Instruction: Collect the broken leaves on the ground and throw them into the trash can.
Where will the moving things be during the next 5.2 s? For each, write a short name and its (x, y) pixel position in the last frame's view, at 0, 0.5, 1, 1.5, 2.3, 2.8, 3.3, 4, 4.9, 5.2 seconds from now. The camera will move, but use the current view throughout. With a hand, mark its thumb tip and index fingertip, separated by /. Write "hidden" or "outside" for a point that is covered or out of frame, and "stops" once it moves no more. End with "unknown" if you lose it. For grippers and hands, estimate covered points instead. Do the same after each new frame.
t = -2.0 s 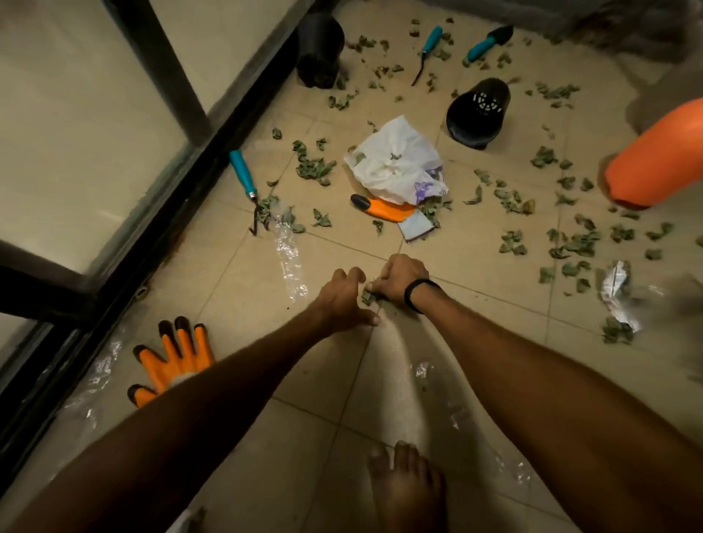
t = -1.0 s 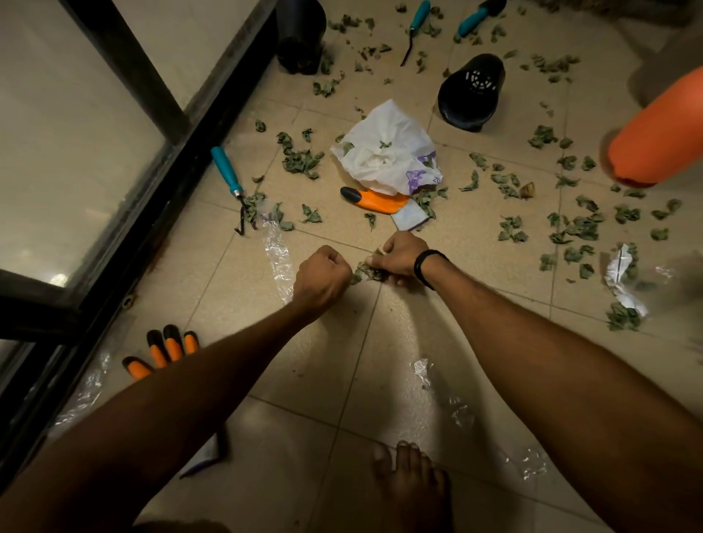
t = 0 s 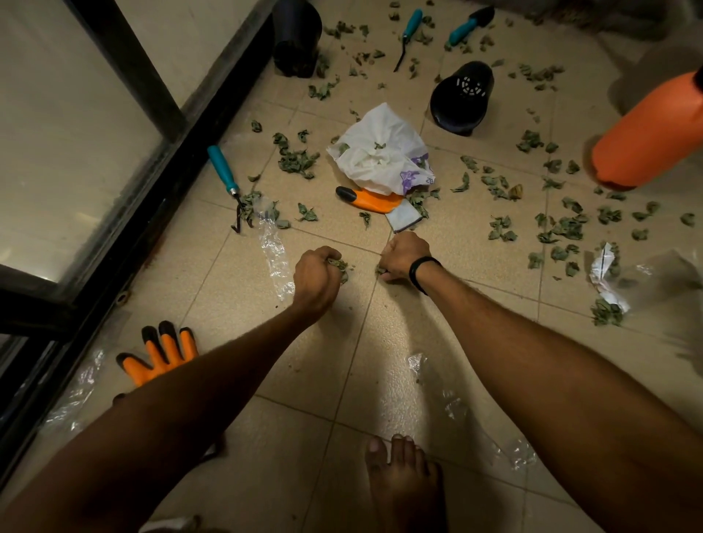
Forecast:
clear plastic strip: (275, 257) (275, 257) (275, 257) (275, 257) (270, 257) (243, 297) stops
bunch of broken green leaves: (339, 267) (337, 255) (330, 263) (294, 240) hidden hidden hidden (250, 193) (213, 173) (242, 166)
small clump of broken green leaves: (380, 269) hidden hidden hidden (298, 210) (297, 209) (278, 211) hidden (274, 212) (293, 201)
left hand: (328, 266)/(337, 256) (331, 265)/(338, 264) (350, 269)/(329, 239) (285, 239)/(293, 241) (264, 212)/(248, 191) (230, 229)/(229, 237) (233, 198)/(219, 197) (249, 195)/(247, 202) (205, 171)/(221, 170) (242, 154)/(244, 171)
right hand: (382, 265)/(383, 262) (376, 267)/(374, 263) (376, 251)/(373, 254) (333, 219)/(329, 226) (306, 211)/(306, 212) (307, 212)/(304, 207) (286, 212)/(285, 208) (280, 183)/(276, 188) (275, 219)/(271, 210) (287, 208)/(291, 211)

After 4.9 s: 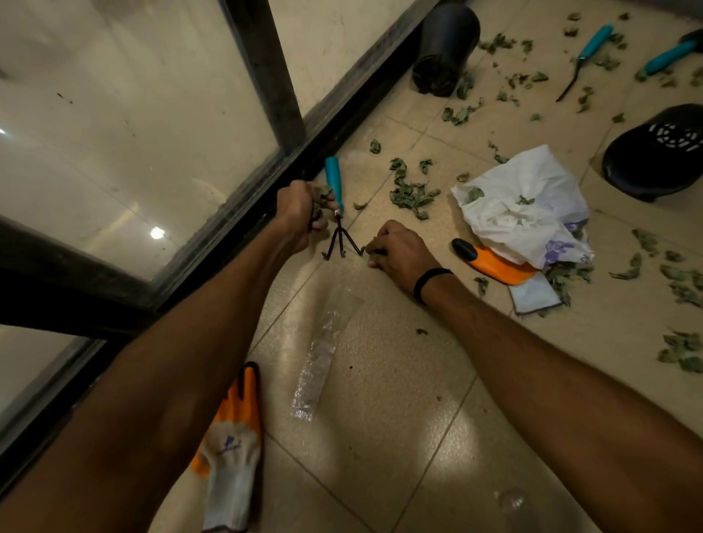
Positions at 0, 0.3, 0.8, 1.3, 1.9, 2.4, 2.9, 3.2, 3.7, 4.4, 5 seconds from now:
bunch of broken green leaves: (322, 204) (354, 199) hidden hidden hidden hidden hidden hidden hidden hidden hidden
small clump of broken green leaves: (373, 252) (398, 245) (417, 282) hidden hidden hidden hidden hidden hidden hidden hidden
left hand: (313, 195)/(330, 196) (356, 182)/(352, 199) (370, 207)/(364, 209) (410, 242)/(397, 249) (119, 407)/(168, 418) unknown
right hand: (372, 260)/(371, 247) (389, 251)/(392, 254) (410, 293)/(411, 287) (433, 337)/(415, 346) outside/(213, 487) unknown

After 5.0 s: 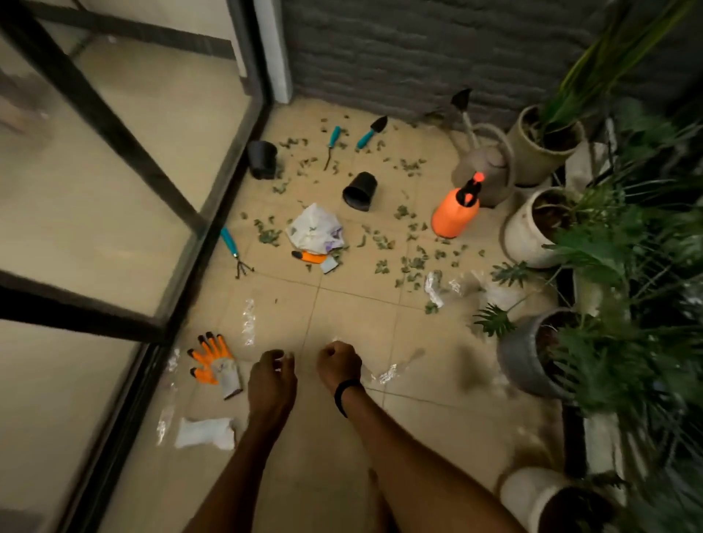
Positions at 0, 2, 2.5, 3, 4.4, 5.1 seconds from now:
left hand: (292, 349)/(288, 351) (475, 289)/(482, 286) unknown

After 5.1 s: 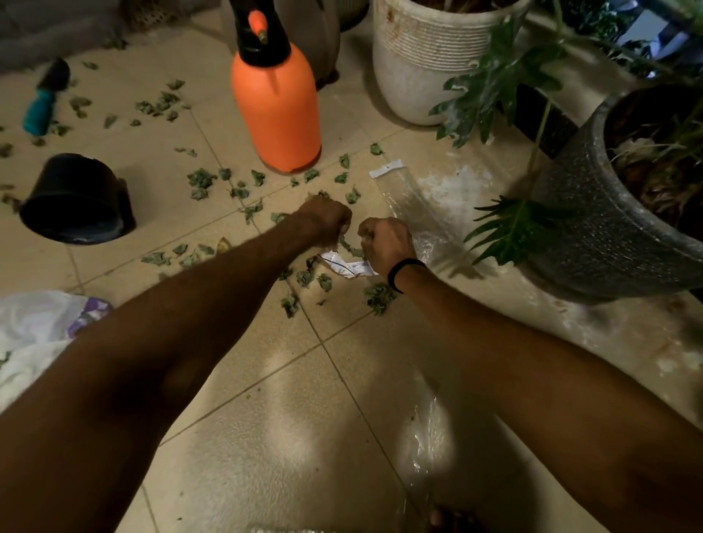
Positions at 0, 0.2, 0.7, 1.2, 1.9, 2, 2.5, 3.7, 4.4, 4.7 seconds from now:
crumpled white paper label: (345, 265) (345, 265) (345, 265) (345, 265) (359, 259) (356, 263) (356, 248) stops
handful of dry leaf pieces: hidden hidden hidden hidden hidden hidden hidden (316, 284) (284, 308) (250, 305)
handful of green leaf scraps: (379, 297) (379, 297) (379, 297) (377, 297) (384, 265) (378, 270) (369, 298) (371, 280) (319, 259) (311, 272)
left hand: (330, 238)/(338, 234) (334, 230)/(335, 230) (331, 222)/(336, 234) (356, 267)/(354, 251) (350, 234)/(355, 239) (347, 233)/(358, 242) (348, 240)/(343, 272) (318, 292)/(324, 289) (296, 309)/(268, 285) (289, 305)/(229, 285)
right hand: (378, 241)/(361, 239) (357, 251)/(353, 253) (367, 235)/(366, 234) (383, 285)/(381, 278) (375, 284)/(372, 276) (377, 286)/(369, 283) (371, 309)/(373, 303) (364, 277)/(361, 272) (331, 254)/(334, 250) (317, 287)/(319, 270)

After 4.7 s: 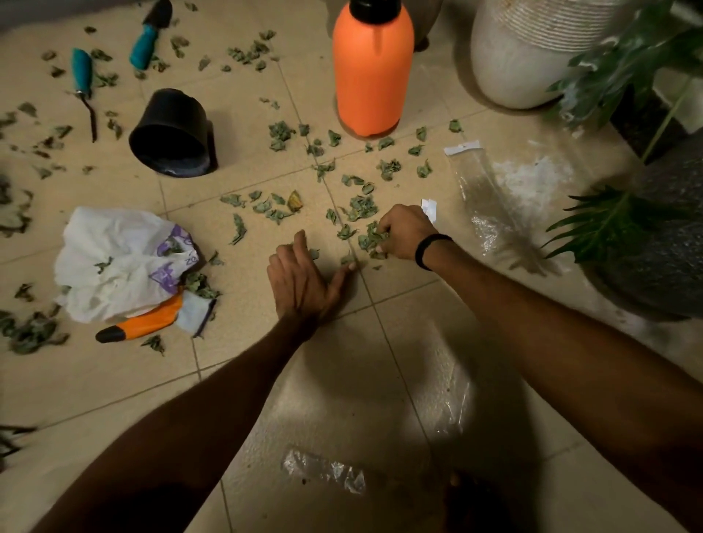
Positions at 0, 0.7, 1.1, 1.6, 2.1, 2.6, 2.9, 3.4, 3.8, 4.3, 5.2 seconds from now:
handful of dry leaf pieces: (315, 256) (313, 252) (306, 235) (336, 227) (312, 220) (316, 248) (322, 252) (309, 252) (312, 246) (354, 243) (348, 228)
handful of green leaf scraps: (375, 236) (365, 230) (353, 241) (376, 220) (356, 226) (362, 220) (372, 249) (364, 264) (399, 219) (364, 272) (431, 169)
left hand: (351, 262)/(298, 235) (311, 250)/(314, 251) (302, 236)/(296, 233) (350, 229)/(324, 210) (310, 224)/(316, 221) (314, 243)/(305, 236) (324, 254)/(315, 246) (309, 251)/(307, 247) (316, 245)/(312, 241) (352, 236)/(353, 237) (355, 237)/(350, 224)
right hand: (377, 252)/(380, 237) (375, 242)/(377, 223) (368, 239)/(362, 240) (381, 219)/(377, 211) (351, 238)/(358, 220) (358, 226)/(358, 225) (377, 249)/(367, 245) (376, 260)/(365, 262) (405, 223)/(399, 220) (373, 269)/(365, 267) (423, 177)/(419, 172)

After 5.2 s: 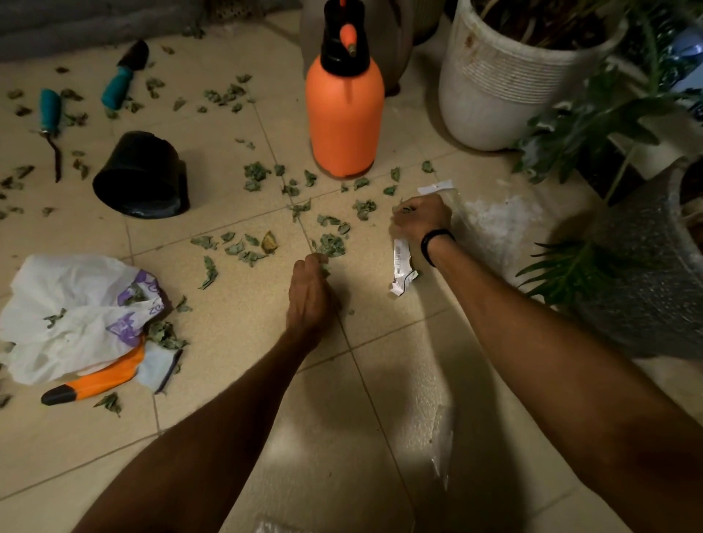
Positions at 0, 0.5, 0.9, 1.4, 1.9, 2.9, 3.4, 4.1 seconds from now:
handful of dry leaf pieces: (324, 269) (332, 276) (331, 273) (324, 248) (325, 245) (184, 281) hidden hidden
handful of green leaf scraps: (405, 210) (388, 214) (390, 206) (371, 208) (355, 213) (283, 236) hidden hidden
left hand: (332, 278)/(326, 264) (336, 281)/(329, 272) (332, 279)/(327, 264) (318, 263)/(306, 238) (326, 254)/(319, 242) (193, 286)/(192, 303) unknown
right hand: (398, 217)/(394, 212) (382, 213)/(389, 206) (398, 209)/(388, 208) (376, 209)/(375, 207) (354, 217)/(363, 214) (275, 250)/(290, 243) unknown

